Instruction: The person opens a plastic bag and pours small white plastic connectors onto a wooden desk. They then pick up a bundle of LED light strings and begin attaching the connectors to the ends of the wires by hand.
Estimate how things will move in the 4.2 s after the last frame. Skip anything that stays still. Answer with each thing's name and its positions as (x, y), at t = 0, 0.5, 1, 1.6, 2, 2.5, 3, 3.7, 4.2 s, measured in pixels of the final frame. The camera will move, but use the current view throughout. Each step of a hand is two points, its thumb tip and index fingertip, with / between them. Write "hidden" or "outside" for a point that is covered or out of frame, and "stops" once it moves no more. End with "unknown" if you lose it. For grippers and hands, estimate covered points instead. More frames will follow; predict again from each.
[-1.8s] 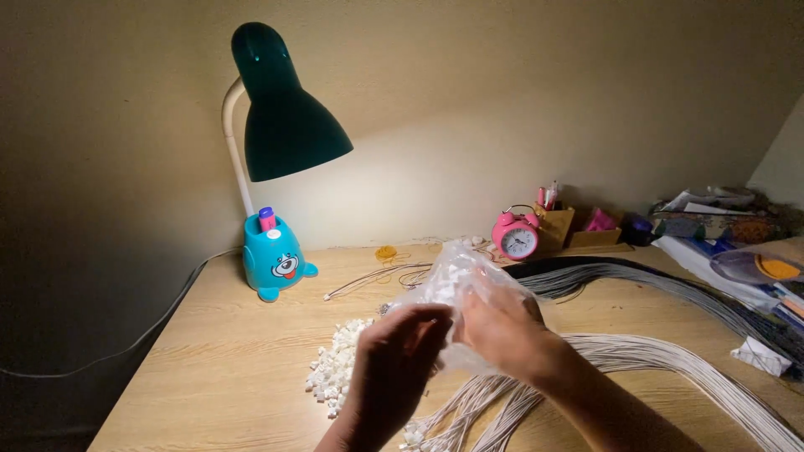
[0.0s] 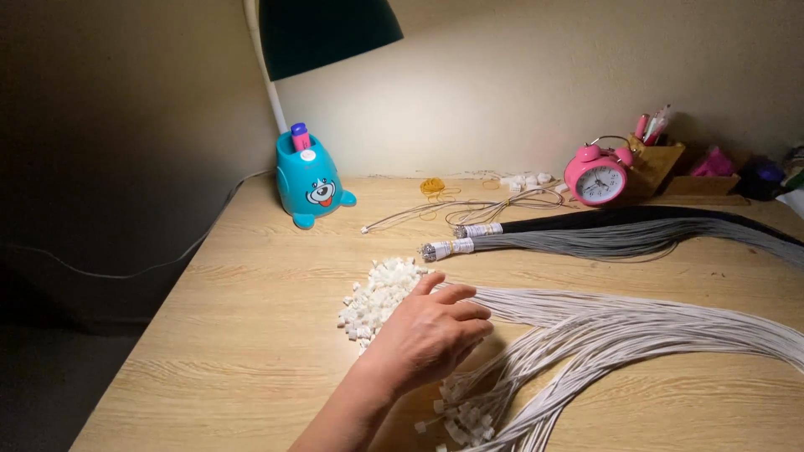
bundle of white wires with bare tips: (590, 308) (590, 308) (585, 329) (632, 347) (620, 357) (630, 353) (620, 351) (657, 362) (657, 354)
left hand: (480, 335)/(480, 334) (441, 337)/(437, 334) (466, 359)/(467, 343) (422, 319)/(421, 312) (430, 321)/(431, 323) (413, 299)/(419, 297) (406, 294)/(415, 291) (442, 273)/(435, 245) (442, 282)/(441, 272)

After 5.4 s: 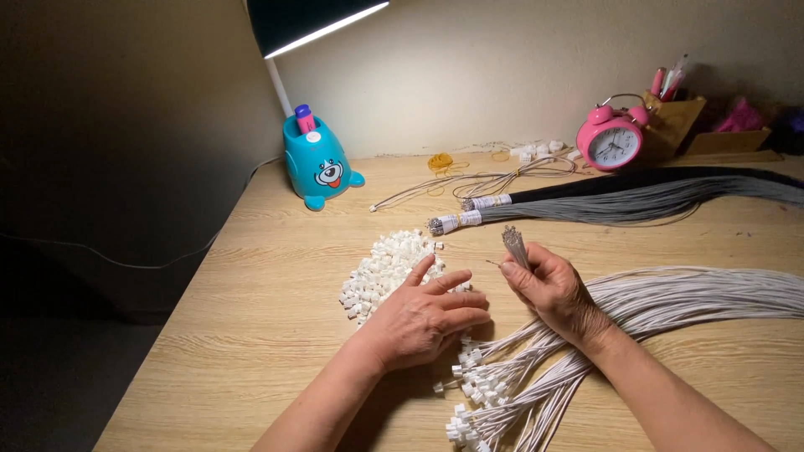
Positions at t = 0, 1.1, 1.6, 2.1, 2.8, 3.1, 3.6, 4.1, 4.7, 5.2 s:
bunch of white wires with connectors: (534, 373) (534, 373) (534, 373) (534, 373) (555, 370) (504, 405) (561, 348) (555, 363) stops
left hand: (470, 329)/(485, 317) (437, 305)/(445, 303) (464, 348)/(466, 346) (481, 360)/(478, 367) (547, 384)/(502, 349) (570, 377)/(552, 356) (609, 405)/(586, 374) (466, 293)/(466, 274) (459, 260)/(466, 259) (461, 266)/(463, 263)
right hand: (504, 264)/(505, 276) (488, 274)/(490, 283) (490, 276)/(500, 286) (491, 273)/(499, 282) (493, 269)/(496, 274) (498, 267)/(499, 272) (495, 266)/(499, 272) (492, 265)/(498, 277) (487, 263)/(483, 268) (481, 265)/(476, 276)

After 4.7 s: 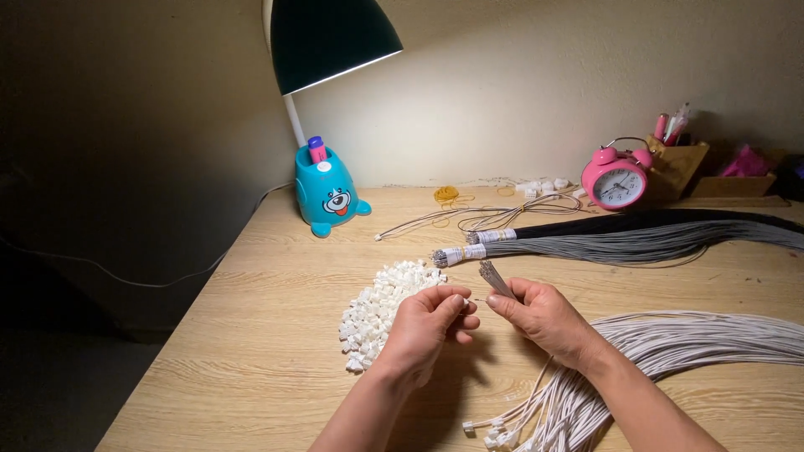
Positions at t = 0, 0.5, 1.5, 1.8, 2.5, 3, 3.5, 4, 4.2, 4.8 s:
right hand: (489, 300)/(486, 305) (484, 302)/(478, 312) (489, 299)/(498, 309) (488, 303)/(486, 308) (487, 306)/(492, 312) (487, 306)/(494, 314) (487, 304)/(497, 315) (488, 307)/(499, 318) stops

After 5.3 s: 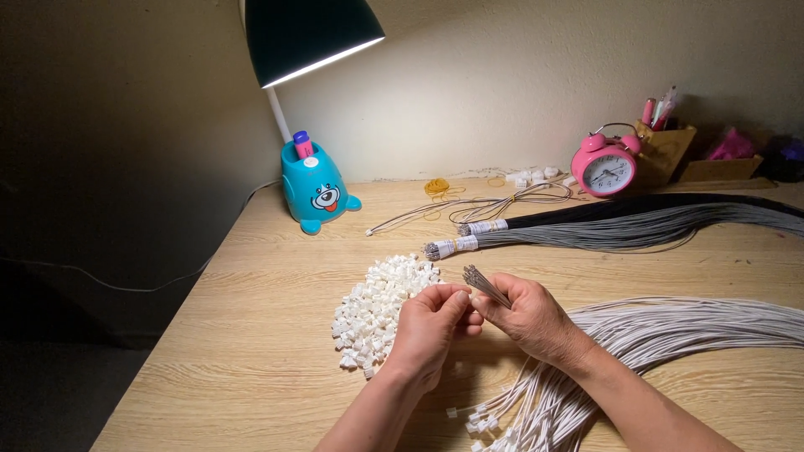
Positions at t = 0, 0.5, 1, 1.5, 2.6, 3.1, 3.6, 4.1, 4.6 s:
bundle of white wires with bare tips: (612, 320) (631, 320) (626, 320) (621, 319) (614, 319) (617, 319) (615, 317) (621, 320) (614, 320)
small white plastic connector: (469, 295) (466, 335) (463, 381) stops
small white plastic connector: hidden hidden hidden hidden hidden (451, 321) (456, 302) (461, 282) (465, 290)
left hand: (466, 293)/(470, 293) (498, 387)/(493, 393) (472, 286)/(470, 288) (466, 284)/(471, 293) (465, 286)/(470, 291) (447, 284)/(450, 274) (458, 321)/(455, 319) (459, 275)/(462, 273) (458, 284)/(470, 283)
right hand: (473, 300)/(483, 311) (489, 290)/(484, 291) (478, 306)/(481, 310) (476, 292)/(473, 300) (483, 285)/(484, 286) (478, 287)/(482, 291) (476, 287)/(485, 293) (485, 282)/(491, 289) (479, 293)/(484, 298)

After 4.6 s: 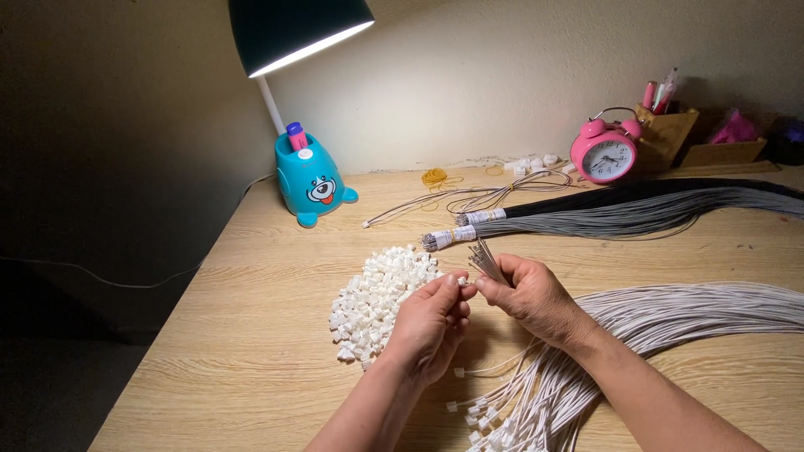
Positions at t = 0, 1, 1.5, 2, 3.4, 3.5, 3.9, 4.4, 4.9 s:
small white plastic connector: (461, 280) (463, 284) (464, 286) (464, 285) (466, 315) (469, 312) (464, 320) (460, 318) (463, 324)
left hand: (454, 274)/(466, 273) (457, 277)/(462, 275) (462, 283)/(463, 283) (461, 282)/(462, 282) (460, 278)/(461, 280) (459, 280)/(461, 284) (462, 288)/(460, 292) (437, 293)/(440, 283) (447, 295)/(443, 302)
right hand: (476, 283)/(481, 288) (477, 286)/(481, 291) (480, 293)/(493, 298) (476, 291)/(482, 297) (471, 294)/(475, 296) (472, 288)/(476, 290) (467, 302)/(470, 299) (478, 301)/(470, 299) (473, 313)/(473, 310)

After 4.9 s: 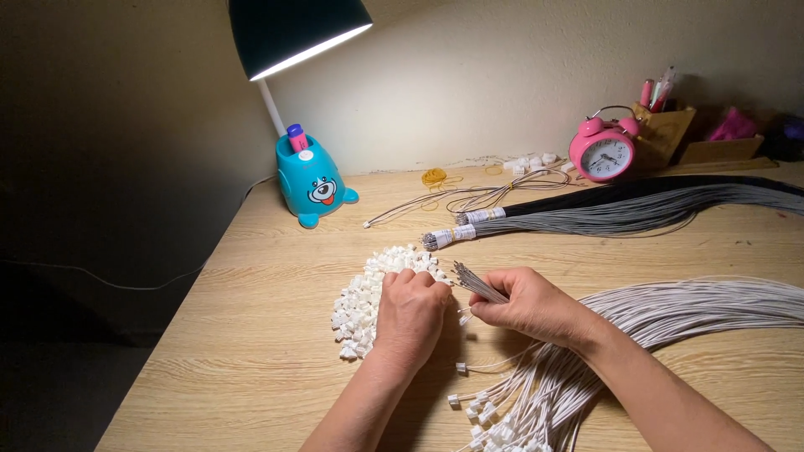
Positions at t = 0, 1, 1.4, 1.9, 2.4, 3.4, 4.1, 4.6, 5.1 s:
small white plastic connector: (462, 321) (460, 292) (461, 294) (462, 294) (463, 294) (460, 294) hidden hidden hidden
left hand: (446, 294)/(442, 300) (454, 274)/(462, 269) (453, 276)/(461, 273) (455, 278)/(462, 273) (458, 278)/(468, 276) (454, 278)/(464, 273) (456, 278)/(464, 275) (459, 280)/(470, 278) (465, 296)/(469, 292)
right hand: (473, 310)/(472, 308) (472, 282)/(481, 288) (474, 282)/(489, 289) (479, 283)/(494, 294) (478, 283)/(488, 294) (475, 276)/(491, 289) (475, 284)/(498, 296) (469, 284)/(490, 298) (477, 284)/(487, 299)

